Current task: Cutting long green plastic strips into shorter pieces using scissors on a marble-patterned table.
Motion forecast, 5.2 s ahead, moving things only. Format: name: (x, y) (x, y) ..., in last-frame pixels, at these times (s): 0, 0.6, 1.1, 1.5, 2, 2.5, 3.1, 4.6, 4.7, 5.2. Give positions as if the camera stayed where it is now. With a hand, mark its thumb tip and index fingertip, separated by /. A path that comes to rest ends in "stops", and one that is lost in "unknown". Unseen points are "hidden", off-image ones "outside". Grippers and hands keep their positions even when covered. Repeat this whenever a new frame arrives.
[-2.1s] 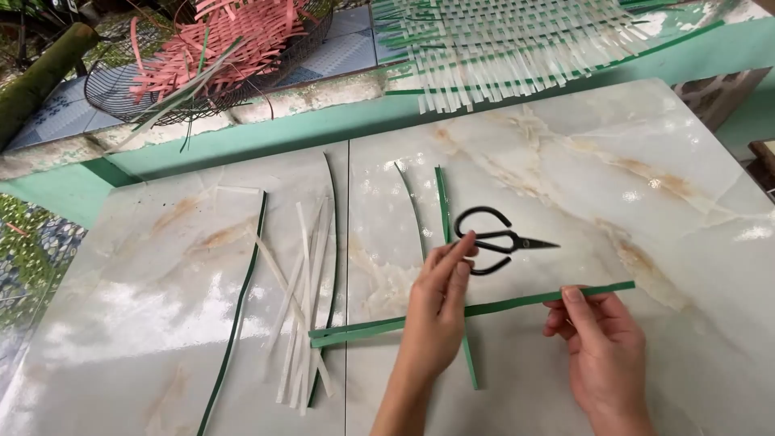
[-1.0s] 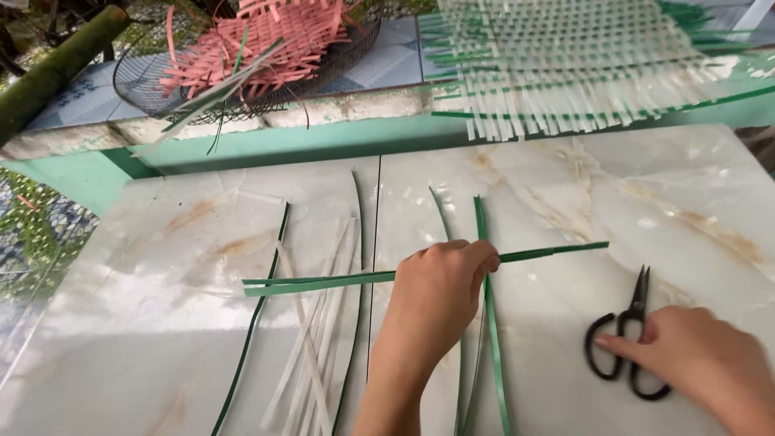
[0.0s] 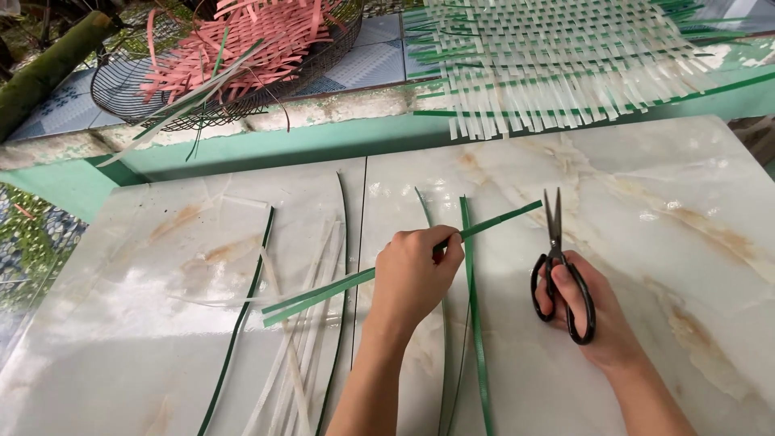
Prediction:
black scissors: (561, 276) (528, 289) (525, 292) (524, 292) (525, 299) (546, 304) stops
bunch of green plastic strips: (406, 259) (405, 258) (415, 264) (413, 266) (413, 270) (430, 272) (436, 273) (443, 275) stops
left hand: (444, 244)/(444, 265) (444, 242)/(451, 253) (454, 253)/(451, 278) (451, 257)/(450, 279) (452, 263)/(459, 280) (465, 267)/(464, 289) (473, 269)/(462, 293) (475, 271)/(470, 295) stops
right hand: (554, 264)/(543, 284) (519, 284)/(517, 300) (522, 297)/(515, 307) (520, 297)/(515, 304) (514, 301)/(519, 306) (528, 312)/(542, 322) (536, 303)/(547, 319) (535, 307)/(546, 318) (538, 306)/(551, 319) (533, 305)/(552, 322)

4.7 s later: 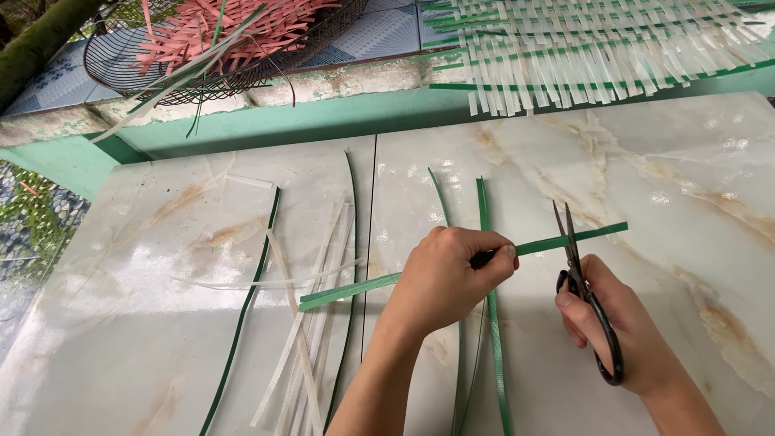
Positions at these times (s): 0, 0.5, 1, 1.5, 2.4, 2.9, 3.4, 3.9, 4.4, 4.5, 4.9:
black scissors: (582, 294) (579, 297) (573, 294) (575, 296) (611, 271) (640, 257) (651, 250) (667, 268) stops
bunch of green plastic strips: (463, 263) (460, 265) (455, 264) (457, 267) (422, 276) (409, 273) (411, 272) (339, 208) (554, 226) (590, 202) (567, 267)
curved green plastic strip: (461, 327) (461, 327) (461, 327) (461, 327) (461, 327) (461, 327) (461, 327) (461, 327) (461, 327) (461, 327) (439, 306)
left hand: (498, 257)/(497, 284) (501, 259)/(496, 285) (496, 257)/(490, 285) (496, 262)/(494, 288) (498, 262)/(498, 290) (486, 251)/(497, 282) (491, 253)/(498, 282) (322, 269)/(408, 237) (454, 222)/(454, 226) (461, 238)/(435, 278) (439, 262)/(432, 273)
right hand: (560, 295)/(574, 309) (555, 294)/(575, 313) (555, 290)/(575, 315) (554, 293)/(572, 314) (586, 276)/(610, 280) (641, 273)/(656, 258) (670, 261)/(686, 232) (434, 422)/(427, 325) (567, 304)/(544, 315) (598, 283)/(569, 280) (576, 288)/(560, 296)

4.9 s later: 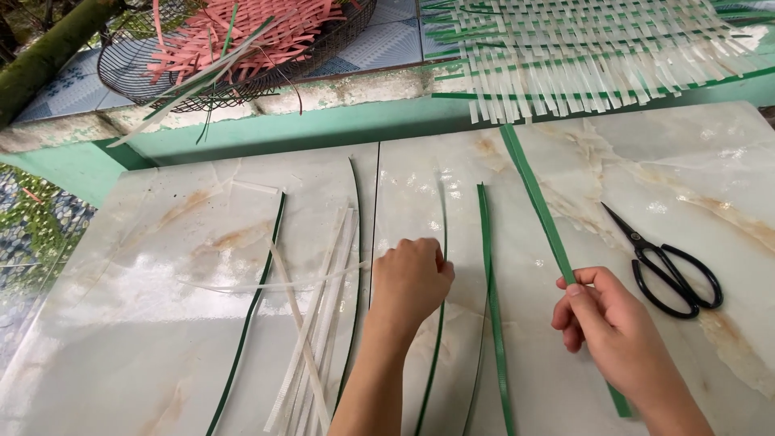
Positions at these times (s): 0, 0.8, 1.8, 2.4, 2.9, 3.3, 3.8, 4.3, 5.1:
bunch of green plastic strips: (564, 269) (536, 260) (534, 243) (693, 262) (685, 253) (685, 256) (672, 249) (670, 241) (670, 235)
curved green plastic strip: (442, 303) (522, 248) hidden hidden hidden hidden hidden hidden hidden
left hand: (440, 265)/(433, 276) (531, 252)/(522, 258) (521, 235)/(502, 243) (606, 343)/(573, 349) (584, 332)/(576, 348) (591, 333)/(586, 337) (593, 344)/(581, 351) (601, 354)/(588, 361) (601, 354)/(577, 365)
right hand: (574, 289)/(558, 297) (555, 292)/(528, 281) (548, 292)/(512, 287) (684, 273)/(670, 236) (663, 273)/(653, 252) (666, 271)/(657, 228) (663, 274)/(644, 230) (653, 275)/(628, 237) (645, 273)/(622, 241)

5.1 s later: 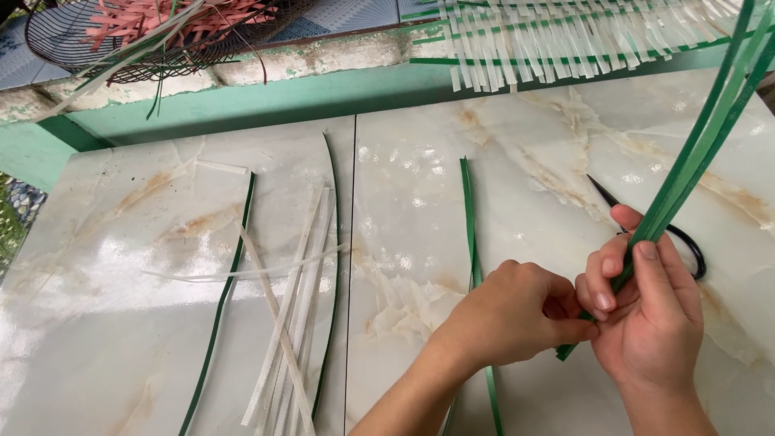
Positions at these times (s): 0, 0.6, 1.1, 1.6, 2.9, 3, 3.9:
bunch of green plastic strips: (666, 206) (655, 227) (553, 242) (533, 236) (642, 204) (643, 202) (636, 200)
left hand: (591, 331)/(568, 343) (549, 325)/(543, 335) (465, 329)/(456, 335) (468, 328)/(448, 328) (576, 334)/(561, 332) (580, 338)/(563, 337) (580, 345)/(547, 338)
right hand: (638, 246)/(614, 213) (661, 239)/(628, 211) (772, 239)/(759, 216) (703, 235)/(679, 210) (627, 246)/(604, 215) (626, 247)/(604, 213) (622, 244)/(595, 214)

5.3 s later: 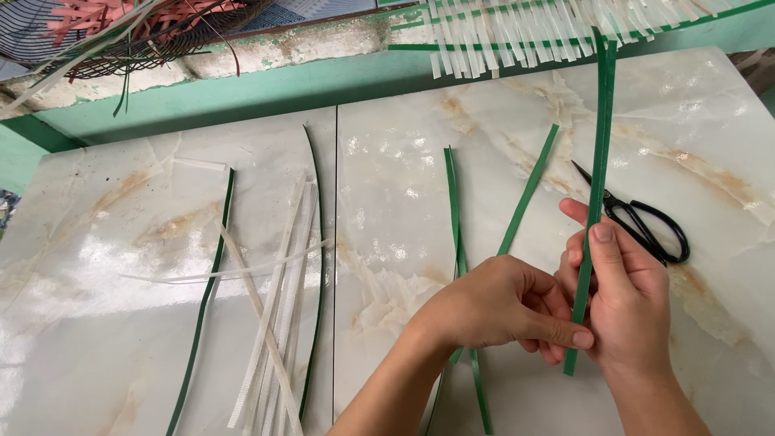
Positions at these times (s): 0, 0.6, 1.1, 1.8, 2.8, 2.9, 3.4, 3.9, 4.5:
bunch of green plastic strips: (596, 206) (597, 206) (591, 196) (473, 180) (426, 178) (422, 179) (414, 181) (402, 189) (406, 192)
left hand: (590, 343)/(567, 343) (588, 343)/(566, 340) (583, 348)/(554, 342) (468, 173)/(496, 165) (402, 157)/(352, 92) (393, 153)/(329, 94) (380, 153)/(370, 118) (371, 148)/(360, 153) (372, 150)/(368, 138)
right hand: (600, 224)/(570, 252) (600, 223)/(565, 231) (590, 227)/(556, 224) (517, 281)/(480, 282) (493, 289)/(461, 300) (489, 293)/(457, 306) (486, 293)/(455, 304) (487, 300)/(469, 301) (485, 299)/(458, 308)

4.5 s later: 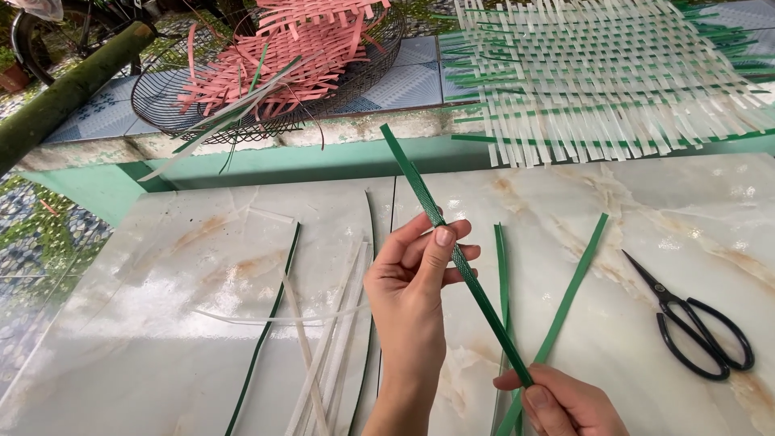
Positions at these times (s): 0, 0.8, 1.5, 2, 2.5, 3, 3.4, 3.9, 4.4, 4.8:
black scissors: (693, 322) (693, 322) (693, 322) (693, 322) (693, 322) (693, 322) (693, 322) (693, 322) (685, 318) (671, 320)
bunch of green plastic strips: (463, 266) (455, 271) (551, 369) (486, 345) (465, 339) (445, 350) (427, 359) (419, 366) stops
left hand: (444, 233)/(438, 220) (442, 240)/(469, 279) (532, 394)/(513, 410) (531, 356)/(545, 361) (550, 337)/(543, 354) (543, 342)/(522, 359) (552, 336)/(545, 371) (553, 341)/(552, 376) (521, 321)/(526, 357) (524, 326)/(527, 366)
right hand: (532, 382)/(502, 388) (531, 395)/(502, 415) (583, 415)/(546, 385) (625, 330)/(600, 333) (622, 336)/(591, 315) (603, 338)/(588, 333) (601, 348)/(572, 331) (593, 350)/(572, 333) (692, 323)/(702, 307) (680, 336)/(694, 330)

